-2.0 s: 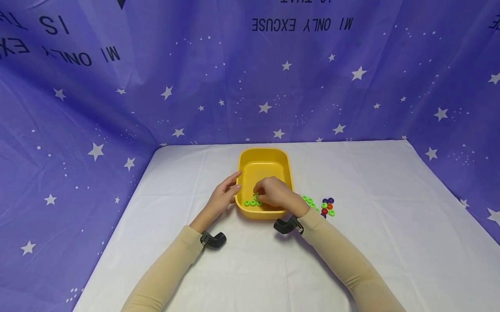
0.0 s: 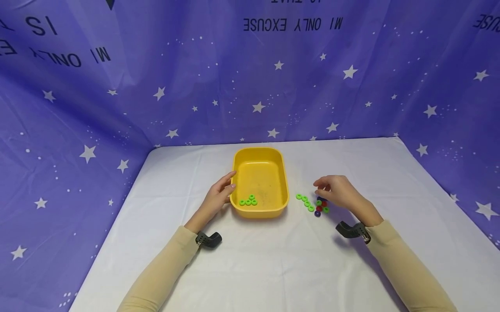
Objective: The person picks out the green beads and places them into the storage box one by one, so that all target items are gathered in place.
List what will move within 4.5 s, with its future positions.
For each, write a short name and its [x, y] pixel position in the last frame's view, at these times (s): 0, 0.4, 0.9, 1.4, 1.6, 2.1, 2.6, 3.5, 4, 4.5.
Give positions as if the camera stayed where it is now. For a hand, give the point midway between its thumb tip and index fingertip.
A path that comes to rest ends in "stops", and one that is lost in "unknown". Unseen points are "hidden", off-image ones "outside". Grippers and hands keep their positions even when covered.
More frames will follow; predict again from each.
green ring bead: [319, 203] [319, 203] [315, 202] [312, 201] [309, 201] [307, 201] [310, 197] [300, 180] [278, 175] [259, 180]
right hand: [315, 190] [317, 199] [314, 201] [312, 202] [309, 204] [308, 205] [310, 200] [300, 183] [277, 178] [257, 185]

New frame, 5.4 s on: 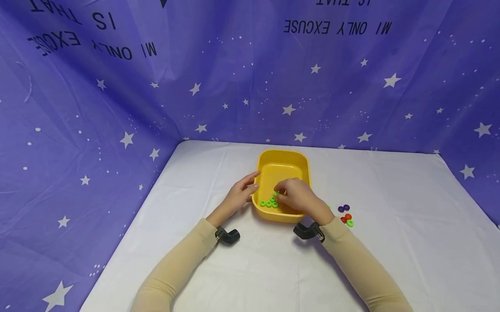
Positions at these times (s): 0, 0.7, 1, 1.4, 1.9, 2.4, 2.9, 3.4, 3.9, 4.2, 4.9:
right hand: [275, 195] [277, 200] [277, 199] [275, 197] [280, 188] [319, 181] [326, 197] [324, 200] [323, 202] [320, 205] [321, 206]

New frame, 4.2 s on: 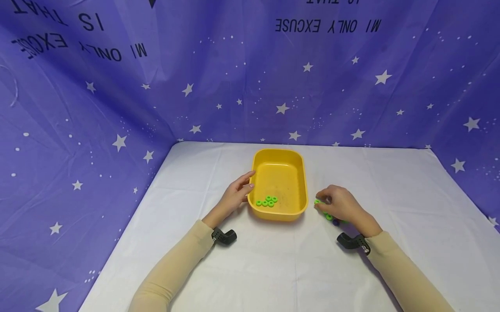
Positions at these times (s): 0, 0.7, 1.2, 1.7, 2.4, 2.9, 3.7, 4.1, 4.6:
green ring bead: [317, 201] [318, 201] [320, 192] [314, 182] [283, 179] [274, 185] [271, 192] stops
right hand: [316, 203] [316, 204] [319, 194] [313, 183] [282, 182] [272, 188] [270, 193] [270, 194] [270, 189]

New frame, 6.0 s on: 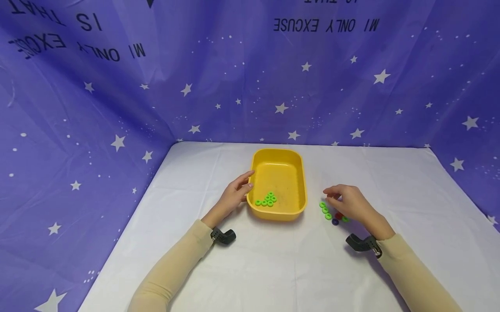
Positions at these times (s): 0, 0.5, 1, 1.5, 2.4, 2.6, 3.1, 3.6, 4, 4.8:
green ring bead: [322, 205] [322, 205] [322, 204] [322, 204] [323, 202] [323, 200] [324, 194] [317, 181] [298, 175] [273, 184]
right hand: [325, 197] [325, 203] [324, 204] [323, 205] [324, 202] [324, 201] [324, 196] [317, 182] [298, 177] [272, 186]

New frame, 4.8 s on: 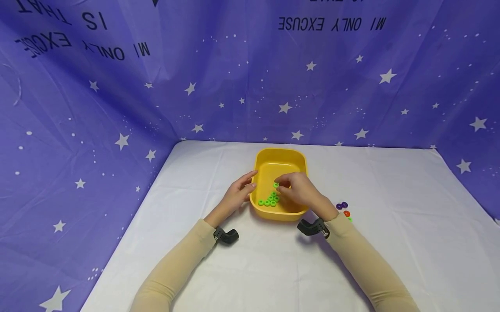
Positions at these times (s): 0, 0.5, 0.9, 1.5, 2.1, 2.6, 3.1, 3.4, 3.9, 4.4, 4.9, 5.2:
green ring bead: [277, 185] [277, 189] [279, 192] stops
right hand: [275, 186] [276, 191] [279, 193] [280, 194] [279, 192] [285, 182] [317, 183] [327, 191] [329, 205] [326, 210] [325, 213] [325, 214]

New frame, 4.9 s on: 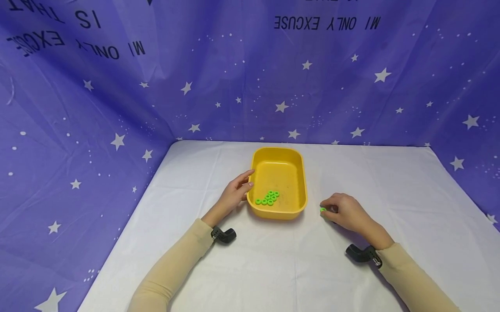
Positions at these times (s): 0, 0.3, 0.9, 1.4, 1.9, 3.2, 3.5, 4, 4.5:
green ring bead: [323, 209] [323, 210] [323, 208] [324, 202] [311, 185] [275, 180] [275, 183] [275, 186] [275, 188]
right hand: [321, 211] [322, 212] [322, 211] [324, 204] [309, 187] [272, 183] [272, 185] [274, 188] [276, 187]

